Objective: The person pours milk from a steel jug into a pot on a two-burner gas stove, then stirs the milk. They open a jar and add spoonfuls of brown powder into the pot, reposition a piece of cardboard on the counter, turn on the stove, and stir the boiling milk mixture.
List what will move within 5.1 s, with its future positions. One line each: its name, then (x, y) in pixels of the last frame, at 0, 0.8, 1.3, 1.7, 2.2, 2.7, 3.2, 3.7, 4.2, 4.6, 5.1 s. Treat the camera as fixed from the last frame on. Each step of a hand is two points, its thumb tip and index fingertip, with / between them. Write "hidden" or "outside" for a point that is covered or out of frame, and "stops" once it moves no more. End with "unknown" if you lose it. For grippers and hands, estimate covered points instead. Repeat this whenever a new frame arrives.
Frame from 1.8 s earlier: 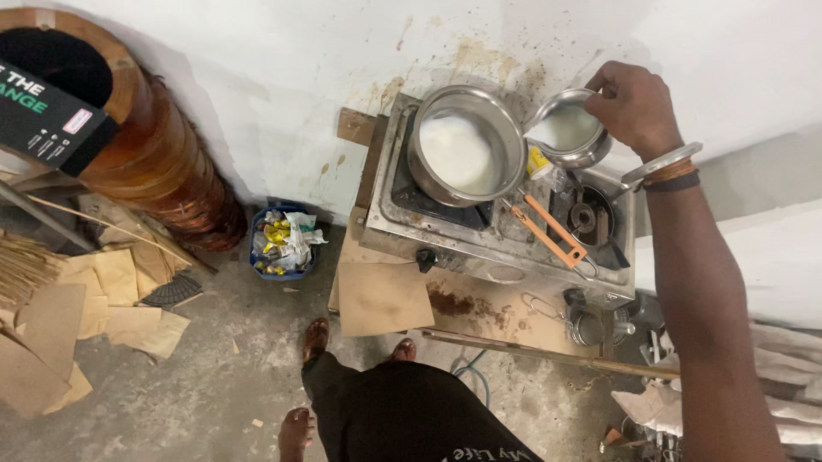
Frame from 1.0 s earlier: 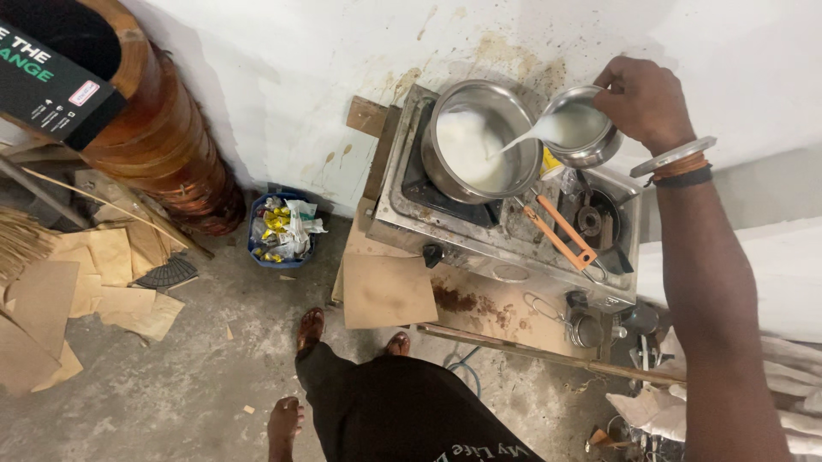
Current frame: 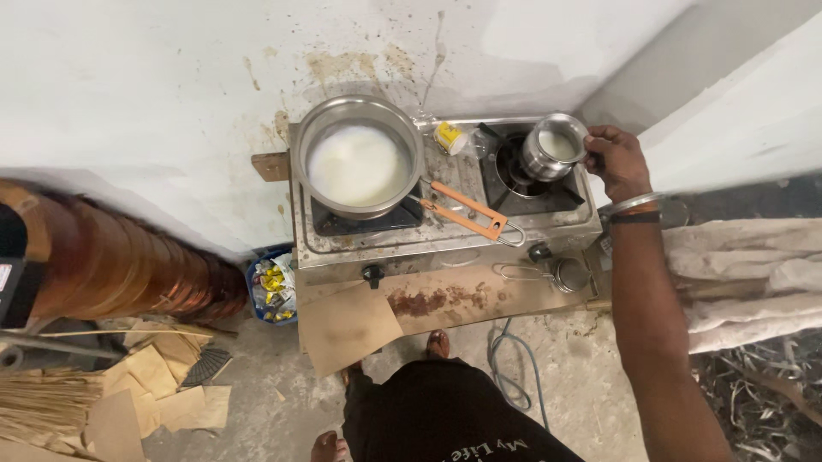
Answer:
steel saucepan with orange handle: (360, 158) (360, 158) (360, 155) (328, 174) (368, 161) (384, 150) (392, 155) (386, 172) (369, 149) stops
left hand: (333, 403)/(340, 406) (364, 416)/(367, 415) (348, 392)/(348, 391) (307, 401)/(310, 400) (292, 396)/(296, 394) (320, 408)/(324, 406) (315, 393)/(319, 390) (300, 374)/(304, 365) (296, 338)/(323, 342) (294, 340)/(311, 333) (303, 346)/(314, 333)
right hand: (582, 129)/(578, 127) (587, 151)/(585, 137) (458, 227)/(454, 181) (443, 253)/(433, 207) (473, 244)/(469, 200) (489, 228)/(486, 184) (498, 230)/(495, 186) (496, 234)/(487, 193) (473, 214)/(463, 177) (473, 219)/(461, 173) (473, 224)/(467, 184)

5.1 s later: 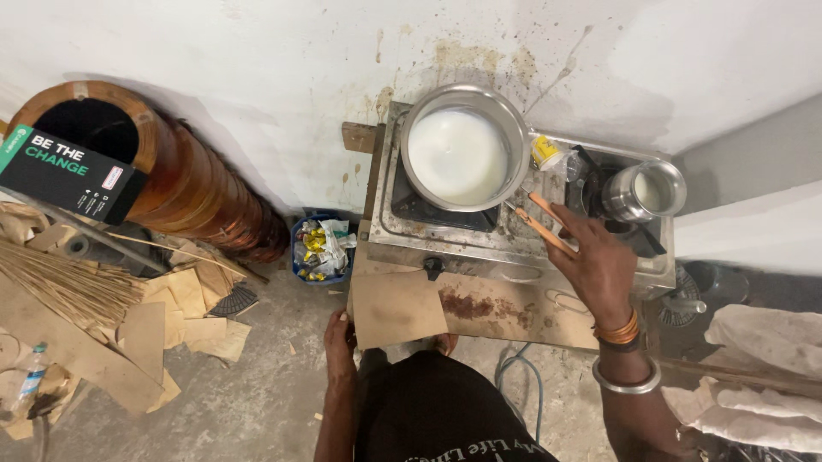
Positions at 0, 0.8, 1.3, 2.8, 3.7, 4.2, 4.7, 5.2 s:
left hand: (343, 313)/(354, 304) (345, 311)/(354, 301) (345, 314)/(354, 303) (337, 332)/(329, 321) (340, 328)/(328, 311) (307, 324)/(326, 309) (304, 322)/(327, 308) (308, 313)/(329, 306)
right hand: (548, 245)/(556, 204) (543, 257)/(551, 220) (550, 243)/(555, 201) (481, 325)/(491, 304) (496, 318)/(510, 296) (494, 321)/(505, 303) stops

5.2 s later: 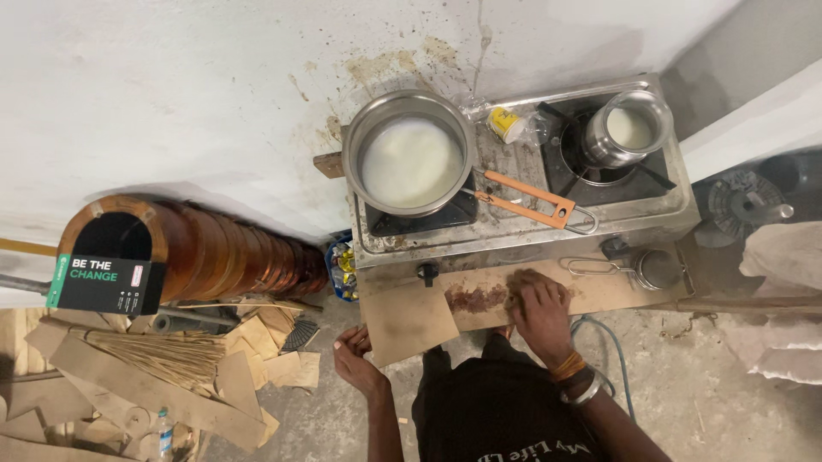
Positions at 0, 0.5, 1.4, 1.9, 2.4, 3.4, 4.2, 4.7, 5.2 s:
left hand: (336, 343)/(355, 330) (338, 335)/(355, 326) (346, 327)/(358, 321) (348, 322)/(360, 318) (350, 321)/(360, 317) (349, 320)/(360, 316) (348, 320)/(359, 316) (347, 323)/(357, 318) (333, 338)/(343, 336)
right hand: (515, 306)/(520, 283) (509, 307)/(514, 287) (504, 302)/(505, 292) (528, 223)/(542, 178) (524, 234)/(521, 195) (527, 248)/(523, 212) (527, 248)/(524, 210) (516, 222)/(518, 184) (535, 340)/(542, 350)

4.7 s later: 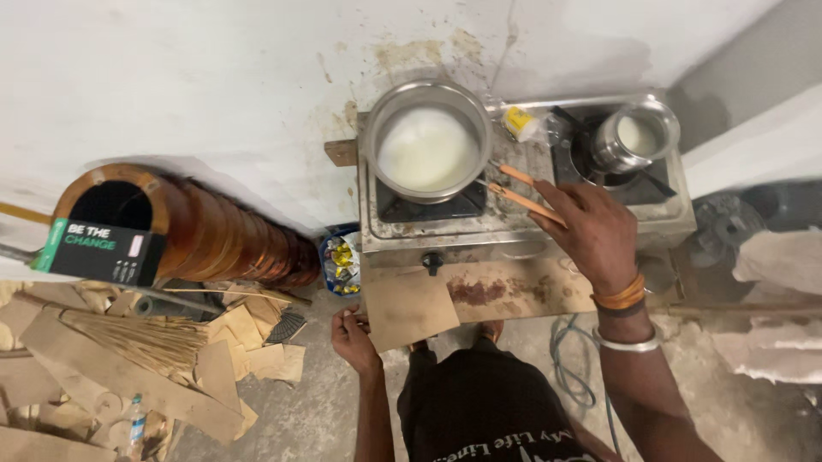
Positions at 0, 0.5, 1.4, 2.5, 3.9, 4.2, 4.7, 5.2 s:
clear jar of brown powder: hidden hidden hidden (470, 360) (377, 347) (375, 350) (375, 353) (365, 355)
grey-green jar lid: hidden hidden hidden (526, 379) (459, 337) (459, 338) (455, 335) (448, 337)
left hand: (346, 311)/(356, 306) (330, 325)/(340, 324) (405, 364)/(403, 354) (427, 337)/(469, 344) (371, 404)/(230, 349) (365, 416)/(246, 342) (359, 426)/(251, 336) (353, 428)/(247, 350)
right hand: (528, 215)/(534, 177) (531, 336)/(538, 347) (459, 320)/(483, 288) (560, 439)/(500, 402) (454, 391)/(458, 307) (455, 392)/(459, 307) (452, 387)/(456, 305) (449, 391)/(451, 307)

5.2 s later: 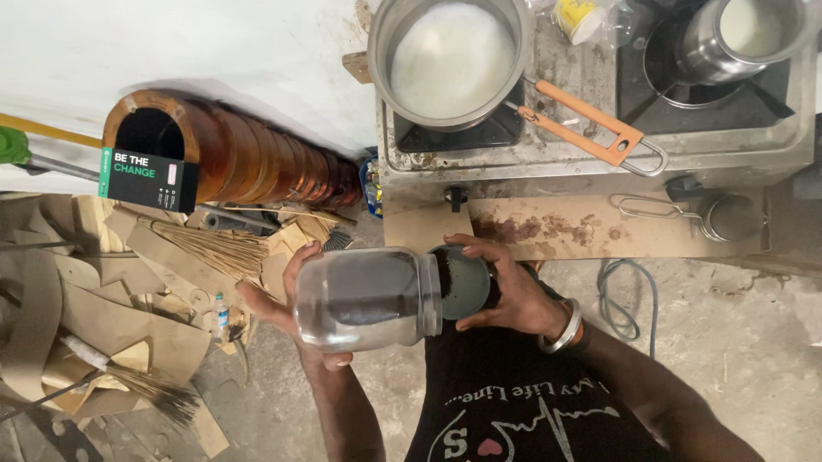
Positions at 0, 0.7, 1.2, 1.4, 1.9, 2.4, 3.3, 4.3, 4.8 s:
clear jar of brown powder: (366, 299) (370, 306) (358, 311) (364, 311) (343, 295) (429, 286) (388, 293) (394, 296) (408, 289)
grey-green jar lid: (461, 281) (452, 289) (447, 293) (447, 295) (441, 287) (475, 97) (469, 20) outside (373, 18)
left hand: (352, 366)/(247, 291) (353, 370)/(289, 288) (337, 376)/(253, 288) (347, 377)/(287, 295) (303, 341)/(254, 263) (369, 315)/(391, 242) (334, 322)/(367, 245) (335, 320)/(372, 247) (346, 313)/(385, 245)
right hand: (460, 333)/(465, 252) (457, 336)/(457, 258) (456, 339)/(457, 261) (456, 340)/(455, 264) (456, 331)/(462, 251) (502, 120)/(573, 20) (528, 34)/outside outside (493, 22)/outside

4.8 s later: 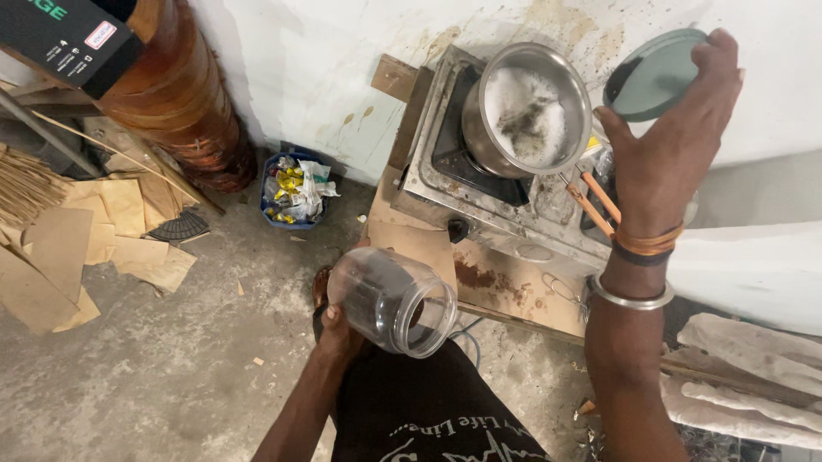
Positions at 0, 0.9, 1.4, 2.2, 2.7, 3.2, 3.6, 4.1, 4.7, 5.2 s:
clear jar of brown powder: (392, 302) (361, 340) (349, 317) (368, 310) (372, 309) (375, 309) (374, 315) (384, 333) (364, 299) (363, 308)
grey-green jar lid: (656, 74) (461, 257) (461, 257) (461, 257) (461, 257) (461, 257) (461, 257) (469, 275) (487, 297) (489, 299)
left hand: (328, 309)/(362, 249) (314, 304)/(375, 279) (297, 291)/(352, 258) (313, 289)/(370, 260) (317, 287)/(373, 262) (320, 286)/(375, 262) (313, 287)/(373, 268) (328, 292)/(366, 275) (351, 352)/(225, 228) (349, 371)/(281, 253)
right hand: (599, 118)/(692, 58) (449, 269)/(461, 248) (442, 240)/(459, 249) (443, 240)/(454, 239) (445, 242)/(452, 237) (448, 242)/(450, 236) (455, 258)/(463, 236) (436, 320)/(434, 245) (434, 346)/(438, 262) (435, 351)/(433, 264)

